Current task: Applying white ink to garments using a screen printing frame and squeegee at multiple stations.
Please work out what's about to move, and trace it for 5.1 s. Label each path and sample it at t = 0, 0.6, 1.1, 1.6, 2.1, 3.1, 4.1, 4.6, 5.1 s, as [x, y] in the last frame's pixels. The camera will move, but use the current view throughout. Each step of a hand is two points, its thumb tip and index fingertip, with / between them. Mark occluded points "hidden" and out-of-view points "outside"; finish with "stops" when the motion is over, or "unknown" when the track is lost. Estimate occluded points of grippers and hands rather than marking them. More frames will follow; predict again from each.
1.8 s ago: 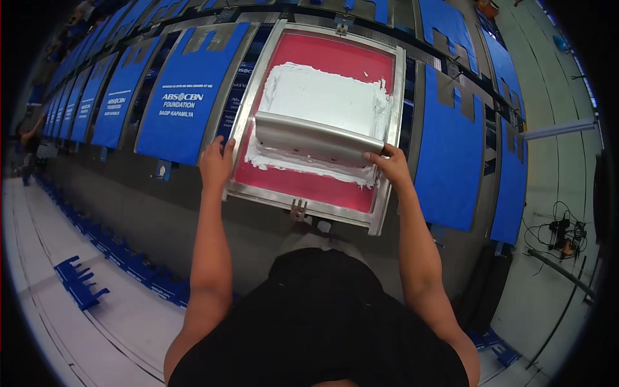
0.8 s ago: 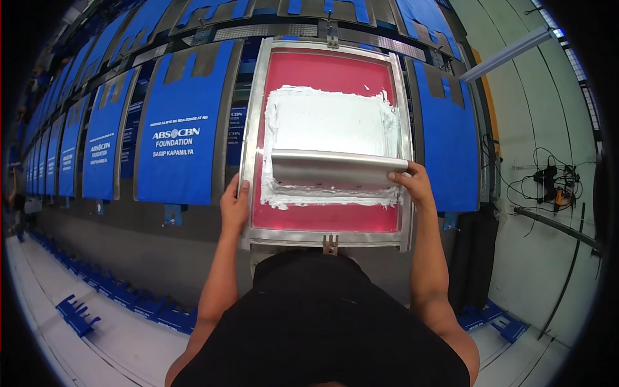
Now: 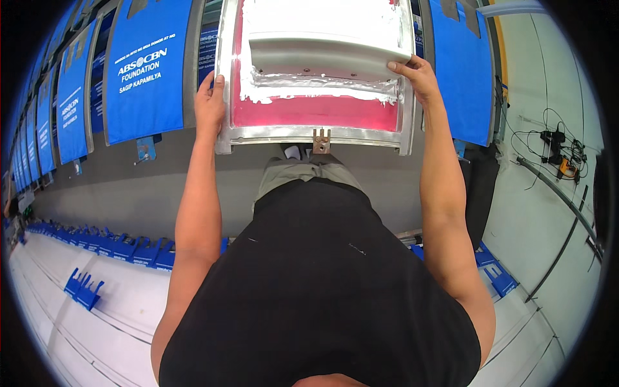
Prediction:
metal printing frame with red screen: [319, 44] [321, 32] [321, 32] [321, 32] [321, 32] [321, 32] [321, 32] [314, 37] [313, 33]
metal squeegee: [327, 56] [331, 91] [319, 5] [330, 105] [324, 17] [326, 104] outside outside [316, 23]
left hand: [221, 76]/[217, 73] [275, 86]/[260, 59] [265, 22]/[268, 5] [273, 117]/[277, 99] [275, 21]/[272, 12] [263, 106]/[272, 92] outside [319, 159]/[312, 169] [328, 151]/[326, 169]
right hand: [389, 66]/[390, 57] [404, 103]/[400, 87] [378, 18]/[369, 8] [391, 119]/[381, 102] [381, 28]/[372, 16] [387, 114]/[375, 98] [380, 5]/outside outside [364, 38]/[345, 19]

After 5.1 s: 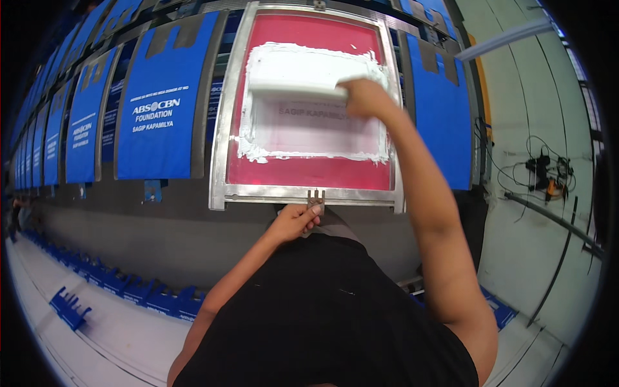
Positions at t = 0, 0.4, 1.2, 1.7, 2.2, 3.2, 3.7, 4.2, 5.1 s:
metal printing frame with red screen: [311, 99] [317, 94] [323, 105] [406, 114] [410, 113] stops
metal squeegee: [314, 92] [320, 150] [334, 119] [409, 139] [411, 127] [422, 141] [415, 149] [414, 167] [411, 91]
left hand: [318, 208]/[317, 224] [317, 201]/[311, 215] [239, 147]/[234, 141] [339, 140]/[328, 129] [355, 138]/[341, 129] [396, 138]/[394, 134] [384, 150]/[389, 141] [384, 172]/[391, 161] [390, 93]/[384, 80]
right hand: [354, 107]/[339, 89] [363, 161]/[359, 144] [388, 132]/[386, 123] [445, 154]/[444, 146] [444, 138]/[442, 130] [447, 153]/[442, 145] [442, 156]/[438, 145] [439, 176]/[435, 164] [438, 106]/[433, 97]

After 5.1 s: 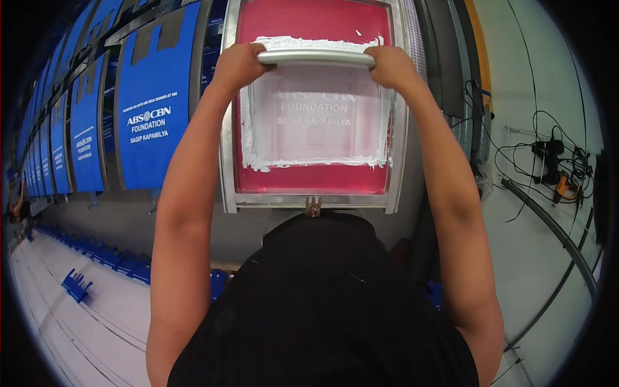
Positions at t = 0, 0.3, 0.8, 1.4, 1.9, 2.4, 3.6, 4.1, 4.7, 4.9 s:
metal printing frame with red screen: [314, 95] [314, 95] [314, 95] [314, 95] [315, 93] [317, 93] [417, 92] [512, 115] outside outside
metal squeegee: [315, 59] [319, 169] [318, 166] [309, 36] [306, 30] [322, 183] [425, 138] [503, 145] [500, 28] [487, 3]
left hand: [272, 72]/[263, 56] [262, 174]/[270, 165] [253, 171]/[262, 160] [264, 44]/[242, 23] [318, 221]/[314, 230] [323, 216]/[321, 229] [316, 158]/[297, 137] [467, 109]/[451, 91] outside outside
right hand: [374, 73]/[367, 59] [379, 172]/[368, 157] [380, 174]/[369, 158] [381, 47]/[368, 38] [351, 35]/[339, 21] [358, 190]/[343, 173] [477, 167]/[480, 152] [525, 184]/[528, 176] [533, 56]/[531, 52] [519, 24]/[518, 20]

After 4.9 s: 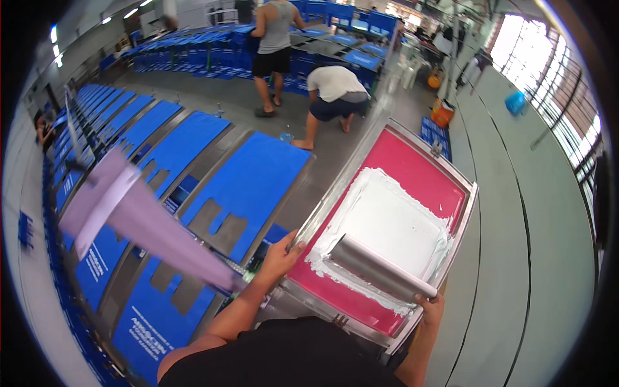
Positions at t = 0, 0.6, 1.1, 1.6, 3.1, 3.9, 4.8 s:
metal printing frame with red screen: [385, 235] [308, 141] [263, 166] [261, 196] [269, 202] [264, 205] [264, 205]
metal squeegee: [383, 270] [326, 167] [282, 172] [274, 189] [272, 198] [280, 190] [283, 184]
left hand: [305, 244]/[299, 230] [271, 200]/[263, 197] [277, 217]/[271, 223] [309, 223]/[308, 231] [311, 218]/[314, 229] [307, 207]/[308, 220] [303, 194]/[297, 198]
right hand: [416, 297]/[425, 286] [358, 156]/[354, 152] [292, 153]/[287, 152] [265, 167]/[260, 170] [257, 177]/[252, 181] [264, 168]/[260, 173] [267, 169]/[265, 174]

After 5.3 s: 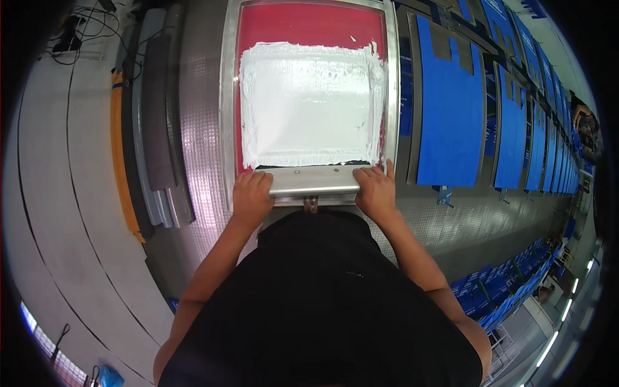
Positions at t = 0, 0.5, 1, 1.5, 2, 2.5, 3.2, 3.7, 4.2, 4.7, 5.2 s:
metal squeegee: [313, 180] [313, 134] [309, 94] [314, 66] [313, 73] [313, 41] [319, 151] [313, 149] [319, 147] [310, 112] [314, 176]
left hand: [266, 185]/[269, 172] [268, 145]/[264, 134] [269, 102]/[260, 90] [274, 80]/[268, 70] [273, 77]/[267, 70] [300, 206]/[289, 214] [318, 210]/[317, 224] [310, 205]/[308, 215] [264, 151]/[263, 144] [262, 126]/[265, 110] [268, 189]/[270, 177]
right hand: [364, 183]/[357, 170] [373, 141]/[361, 129] [369, 104]/[358, 93] [370, 79]/[359, 67] [368, 82]/[359, 72] [364, 45]/[356, 32] [350, 157]/[339, 146] [360, 158]/[358, 144] [373, 156]/[369, 149] [365, 121]/[357, 110] [368, 182]/[359, 169]

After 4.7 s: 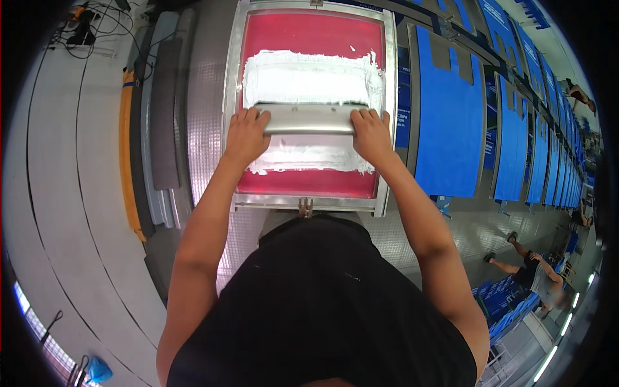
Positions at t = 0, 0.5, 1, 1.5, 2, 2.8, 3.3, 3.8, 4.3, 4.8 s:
metal printing frame with red screen: [311, 104] [311, 104] [311, 104] [311, 104] [311, 104] [311, 104] [313, 102] [307, 104] [317, 105] [443, 136]
metal squeegee: [309, 120] [311, 181] [309, 112] [312, 79] [315, 84] [310, 49] [313, 171] [312, 151] [316, 131] [447, 164]
left hand: [264, 132]/[266, 116] [266, 192]/[268, 180] [268, 121]/[260, 113] [274, 89]/[267, 79] [275, 91]/[272, 79] [312, 214]/[311, 223] [313, 213]/[312, 226] [300, 209]/[299, 218] [212, 150]/[209, 143] [373, 161]/[363, 152]
right hand: [362, 130]/[355, 119] [363, 189]/[355, 176] [368, 123]/[358, 111] [364, 89]/[357, 78] [367, 95]/[358, 86] [347, 53]/[338, 39] [347, 181]/[338, 168] [360, 162]/[364, 148] [367, 139]/[368, 130] [479, 179]/[478, 169]

